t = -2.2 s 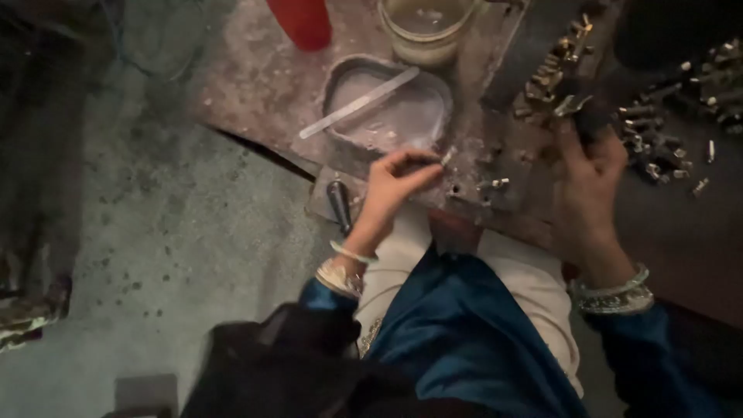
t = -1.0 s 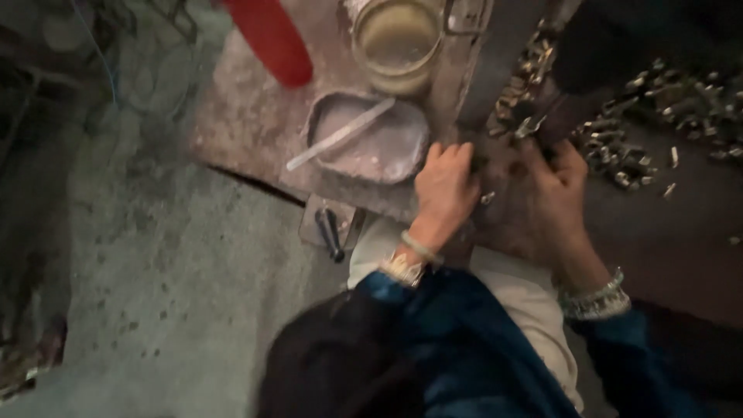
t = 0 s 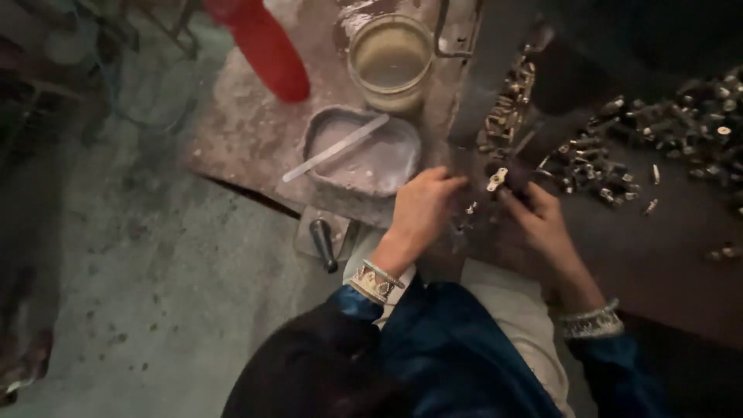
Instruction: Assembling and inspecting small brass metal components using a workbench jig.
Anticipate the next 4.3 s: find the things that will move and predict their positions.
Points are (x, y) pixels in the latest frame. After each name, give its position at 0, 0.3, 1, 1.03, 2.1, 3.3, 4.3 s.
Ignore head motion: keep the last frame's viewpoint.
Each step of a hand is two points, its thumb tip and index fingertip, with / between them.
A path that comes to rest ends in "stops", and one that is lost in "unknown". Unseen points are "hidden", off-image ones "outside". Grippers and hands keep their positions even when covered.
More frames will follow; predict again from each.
dark hand tool with shiny metal head: (509, 181) (495, 213) (519, 146) (523, 145) (515, 136) (516, 136) (531, 150)
brass valve body: (470, 209) (460, 183) hidden hidden hidden hidden hidden
small brass plug: hidden hidden hidden hidden hidden (529, 215) (384, 187)
brass valve body: hidden hidden hidden hidden (496, 252) (458, 189) (479, 207)
left hand: (455, 198)/(463, 179) (445, 183)/(448, 167) (503, 164)/(503, 131) (503, 163)/(503, 130) (513, 259)/(511, 248) (463, 221)/(468, 188) (373, 194)/(376, 192)
right hand: (504, 196)/(497, 185) (500, 237)/(493, 216) (511, 162)/(508, 146) (512, 163)/(509, 149) (511, 154)/(496, 145) (513, 158)/(497, 149) (520, 166)/(519, 162)

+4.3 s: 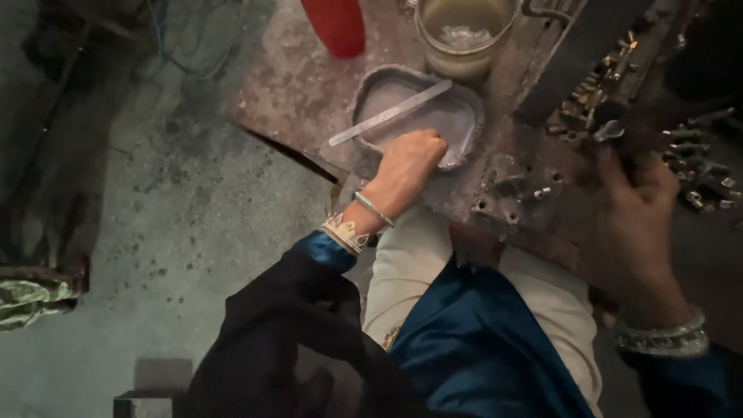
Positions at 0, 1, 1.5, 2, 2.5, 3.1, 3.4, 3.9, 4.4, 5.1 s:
dark hand tool with shiny metal head: (622, 136) (613, 139) (611, 133) (606, 136) (606, 139) (564, 192) (564, 193) (606, 139) (604, 125) (604, 121)
small brass plug: (445, 151) (519, 199) hidden hidden hidden hidden hidden hidden hidden hidden
left hand: (429, 157)/(432, 156) (509, 212)/(509, 200) (513, 185)/(507, 157) (506, 205)/(504, 188) (561, 152)/(552, 99) (539, 178)/(547, 157) (489, 123)/(476, 89) (584, 149)/(581, 107) (614, 216)/(644, 197) (570, 260)/(583, 254)
right hand: (604, 152)/(603, 147) (597, 147)/(596, 135) (592, 146)/(589, 135) (592, 151)/(588, 139) (592, 151)/(587, 134) (552, 216)/(548, 202) (565, 226)/(562, 196) (584, 160)/(582, 140) (585, 142)/(584, 124) (596, 137)/(578, 125)

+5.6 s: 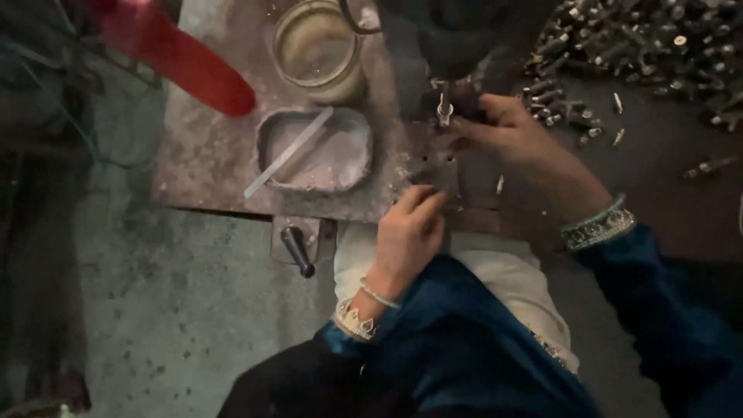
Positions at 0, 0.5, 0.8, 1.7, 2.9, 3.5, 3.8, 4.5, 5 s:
dark hand tool with shiny metal head: (457, 104) (453, 105) (451, 108) (468, 120) (457, 121) (458, 120) (458, 122) (449, 148) (466, 183)
small brass plug: (499, 185) (499, 185) (463, 169) (255, 216) (364, 227) hidden hidden hidden hidden
brass valve body: (427, 189) (413, 166) (419, 171) (434, 182) (434, 182) (434, 182) (434, 182) (434, 182) (401, 173)
left hand: (435, 213)/(448, 192) (432, 195)/(424, 168) (470, 174)/(462, 161) (320, 193)/(322, 187) (414, 222)/(409, 210) (407, 208)/(408, 177) (408, 197)/(399, 178) (407, 176)/(421, 146) (390, 183)/(392, 163)
right hand: (451, 125)/(440, 118) (451, 123)/(437, 119) (449, 127)/(436, 123) (462, 137)/(460, 127) (450, 136)/(444, 120) (451, 133)/(445, 124) (450, 137)/(444, 123) (462, 157)/(456, 144) (476, 214)/(472, 191)

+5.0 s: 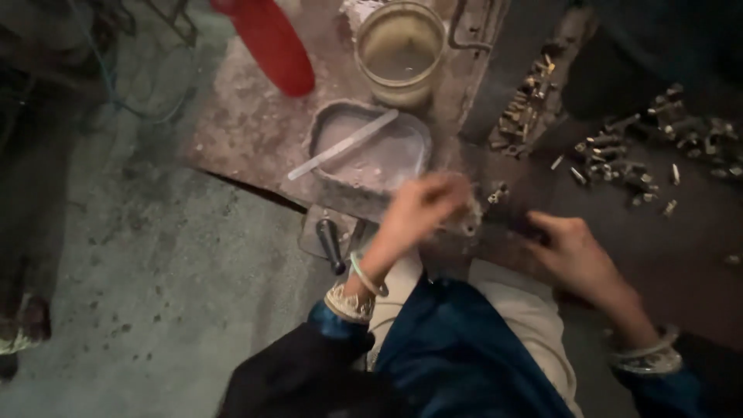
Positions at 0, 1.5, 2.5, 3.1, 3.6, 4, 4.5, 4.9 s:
dark hand tool with shiny metal head: (519, 219) (544, 146) (539, 149) (557, 150) (543, 157) (556, 158) (549, 155) (549, 148)
small brass plug: hidden hidden (529, 232) (532, 238) (404, 183) (411, 190) (464, 236) hidden
brass valve body: hidden hidden (502, 214) (484, 210) stops
left hand: (459, 199)/(464, 180) (551, 205)/(525, 192) (489, 240)/(516, 220) (516, 257)/(530, 231) (396, 184)/(401, 180) (400, 189)/(404, 180) (452, 246)/(450, 234) (464, 232)/(458, 218)
right hand: (522, 252)/(522, 229) (531, 160)/(523, 145) (537, 166)/(521, 156) (538, 163)/(530, 152) (534, 170)/(533, 154) (543, 174)/(543, 159) (537, 164)/(537, 153) (535, 159)/(532, 146)

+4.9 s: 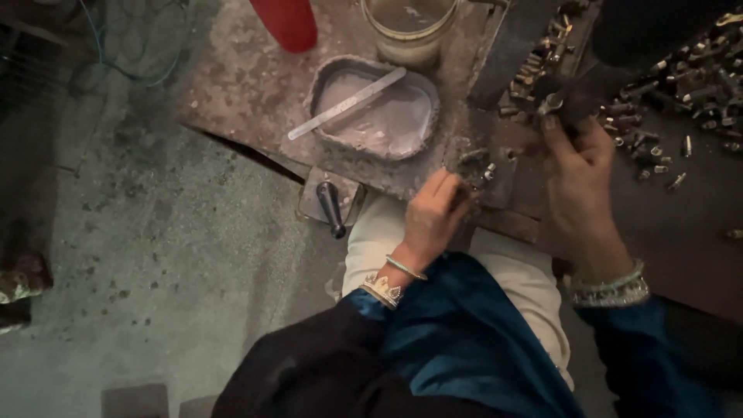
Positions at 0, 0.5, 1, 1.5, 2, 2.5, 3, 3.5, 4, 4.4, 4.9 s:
dark hand tool with shiny metal head: (564, 108) (559, 111) (555, 115) (529, 155) (497, 169) (565, 109) (558, 112) (559, 101) (569, 102) (551, 114) (585, 114)
brass valve body: (489, 172) (489, 172) (489, 172) (489, 172) (469, 141) hidden hidden hidden hidden hidden hidden
brass valve body: hidden hidden hidden hidden hidden hidden hidden (557, 204) (527, 152) (513, 174) (513, 174)
left hand: (469, 198)/(463, 183) (475, 165)/(478, 141) (510, 134)/(499, 76) (484, 161)/(493, 138) (464, 136)/(467, 117) (542, 119)/(529, 79) (606, 150)/(626, 134) (531, 225)/(539, 208) (496, 199)/(517, 159) (528, 204)/(540, 176) (476, 199)/(485, 191)
right hand: (549, 121)/(546, 106) (544, 125)/(542, 119) (538, 138)/(533, 127) (521, 176)/(517, 163) (501, 189)/(504, 166) (544, 131)/(541, 113) (543, 127)/(535, 116) (556, 120)/(538, 108) (563, 122)/(546, 106) (530, 138)/(529, 121) (557, 133)/(554, 119)

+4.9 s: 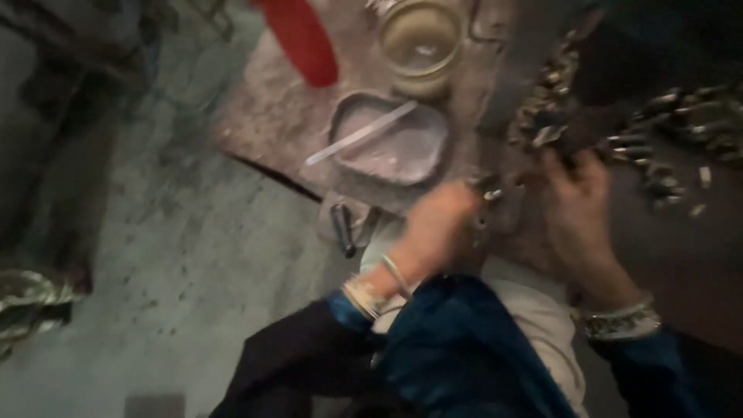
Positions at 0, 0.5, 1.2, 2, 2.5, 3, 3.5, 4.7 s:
dark hand tool with shiny metal head: (560, 139) (556, 139) (632, 142) (552, 168) (547, 131) (548, 125) (517, 160) (519, 123)
small brass plug: hidden (404, 173) (454, 208) hidden hidden hidden hidden hidden
left hand: (463, 218)/(472, 211) (393, 170)/(395, 172) (447, 221)/(446, 209) (478, 183)/(481, 164) (502, 165)/(501, 143) (515, 161)/(520, 132) (495, 177)/(496, 145) (468, 215)/(463, 173)
right hand: (534, 157)/(532, 144) (539, 158)/(539, 166) (590, 150)/(629, 138) (567, 163)/(565, 147) (532, 147)/(517, 132) (530, 151)/(514, 132) (536, 159)/(521, 153) (517, 108)/(517, 124)

